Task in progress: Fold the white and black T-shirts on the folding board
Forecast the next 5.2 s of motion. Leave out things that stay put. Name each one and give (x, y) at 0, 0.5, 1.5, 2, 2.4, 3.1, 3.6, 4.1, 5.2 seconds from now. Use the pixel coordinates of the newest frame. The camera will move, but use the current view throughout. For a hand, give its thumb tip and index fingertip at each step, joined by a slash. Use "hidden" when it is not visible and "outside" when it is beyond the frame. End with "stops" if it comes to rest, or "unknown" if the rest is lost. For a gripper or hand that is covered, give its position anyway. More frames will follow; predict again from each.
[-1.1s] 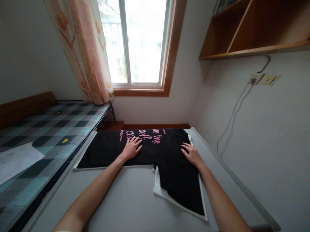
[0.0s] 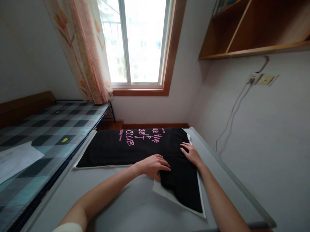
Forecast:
black T-shirt with pink lettering: (147, 147) (140, 145) (138, 145) (137, 145) (137, 145) (139, 145) (141, 148) (141, 150) (141, 151)
white T-shirt: (158, 188) (158, 188) (158, 188) (158, 188) (158, 188) (176, 184) (179, 194) (181, 201) (182, 204)
left hand: (162, 181)/(173, 176) (154, 143)/(154, 134) (150, 145)/(153, 144) (153, 146)/(152, 144) (152, 144)/(151, 140) unknown
right hand: (181, 148)/(179, 145) (194, 141)/(187, 141) (182, 146)/(181, 146) (168, 138)/(169, 137) (167, 136)/(168, 135) (172, 141)/(174, 136) (174, 146)/(176, 140) (176, 149)/(177, 144) (169, 154)/(171, 145)

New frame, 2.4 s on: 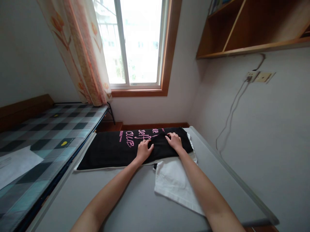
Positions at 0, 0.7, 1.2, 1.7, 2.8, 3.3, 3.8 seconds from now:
black T-shirt with pink lettering: (137, 146) (140, 146) (141, 149) (142, 151) (141, 152) (141, 155) (140, 156)
white T-shirt: (173, 181) (178, 184) (181, 195) (184, 205) (184, 206) (185, 214) (185, 208)
right hand: (167, 136)/(168, 135) (172, 140)/(174, 135) (175, 146)/(176, 140) (177, 149)/(178, 143) (170, 154)/(171, 145) (172, 157)/(174, 148) (191, 180)/(190, 175)

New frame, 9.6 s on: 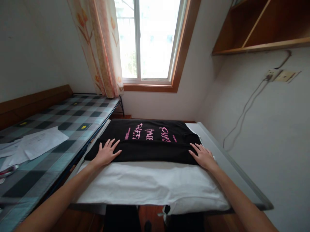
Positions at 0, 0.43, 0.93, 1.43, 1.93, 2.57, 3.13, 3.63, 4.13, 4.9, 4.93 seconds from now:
black T-shirt with pink lettering: (147, 140) (148, 140) (148, 140) (147, 140) (148, 141) (148, 140) (148, 140) (148, 140) (148, 141) (149, 150) (149, 151)
white T-shirt: (149, 180) (148, 181) (148, 181) (148, 181) (148, 181) (148, 181) (148, 181) (148, 181) (148, 176) (149, 194) (149, 194)
left hand: (120, 151)/(119, 141) (113, 143)/(108, 143) (99, 148)/(92, 150) (97, 145)/(93, 148) (94, 148)/(91, 145) (130, 151)/(132, 142) (132, 137)/(132, 136) (141, 129)/(139, 124) (141, 130)/(139, 125) (141, 138)/(140, 131) (141, 138)/(140, 131)
right hand: (190, 151)/(190, 145) (178, 143)/(178, 142) (197, 146)/(200, 148) (203, 153)/(205, 156) (202, 150)/(204, 150) (178, 150)/(177, 142) (186, 138)/(184, 142) (175, 129)/(173, 128) (165, 131)/(166, 126) unknown

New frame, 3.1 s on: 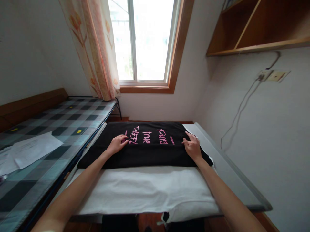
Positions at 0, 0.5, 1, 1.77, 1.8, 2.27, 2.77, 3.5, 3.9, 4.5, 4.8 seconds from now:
black T-shirt with pink lettering: (145, 142) (145, 142) (146, 143) (146, 154) (146, 154) (146, 157) (146, 158) (146, 159) (146, 160) (145, 157) (145, 155)
white T-shirt: (145, 186) (145, 186) (146, 183) (147, 202) (147, 203) (146, 206) (164, 125) stops
left hand: (129, 141)/(129, 139) (138, 132)/(136, 127) (138, 133)/(136, 127) (138, 141)/(137, 134) stops
right hand: (184, 140)/(181, 143) (172, 131)/(170, 130) (162, 133)/(164, 128) unknown

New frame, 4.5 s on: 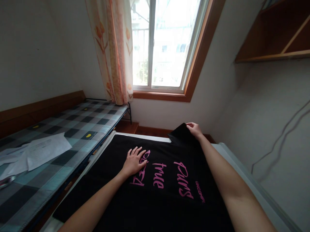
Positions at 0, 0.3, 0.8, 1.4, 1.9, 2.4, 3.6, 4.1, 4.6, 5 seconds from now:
white T-shirt: (153, 138) (153, 138) (153, 138) (153, 138) (153, 138) (153, 138) (153, 138) (153, 138) (153, 138) outside
right hand: (187, 127)/(185, 126) (197, 161)/(193, 159) (208, 152)/(210, 148) (202, 155)/(197, 154) (206, 155)/(208, 148) (207, 157)/(206, 151) (208, 157)/(206, 153) (185, 158)/(187, 149) (185, 158)/(187, 149) (185, 154)/(186, 146)

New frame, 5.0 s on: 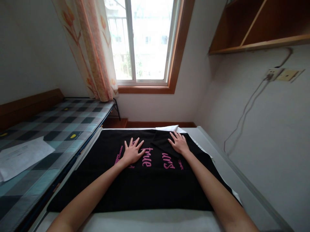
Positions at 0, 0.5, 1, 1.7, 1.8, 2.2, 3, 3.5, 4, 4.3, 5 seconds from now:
black T-shirt with pink lettering: (144, 166) (147, 159) (147, 160) (147, 159) (147, 161) (147, 166) (146, 168) (145, 166) (144, 156) stops
white T-shirt: (145, 220) (148, 208) (148, 208) (148, 208) (148, 208) (148, 208) (148, 208) (145, 210) (143, 201) (148, 205) (148, 205)
left hand: (146, 151)/(144, 141) (144, 142)/(143, 135) (116, 129)/(118, 128) (105, 131)/(106, 131) (102, 135)/(102, 134) (94, 160)/(98, 158) (88, 169)/(91, 168) (122, 166)/(122, 154) (123, 157)/(123, 147) (129, 157)/(129, 149) (169, 152)/(171, 150)
right hand: (169, 139)/(170, 133) (169, 134)/(169, 129) (182, 129)/(180, 127) (188, 130)/(187, 130) (191, 132)/(190, 132) (202, 156)/(198, 154) (208, 161)/(204, 160) (174, 162)/(173, 151) (170, 154)/(169, 147) (196, 147)/(196, 145) (200, 152)/(195, 148)

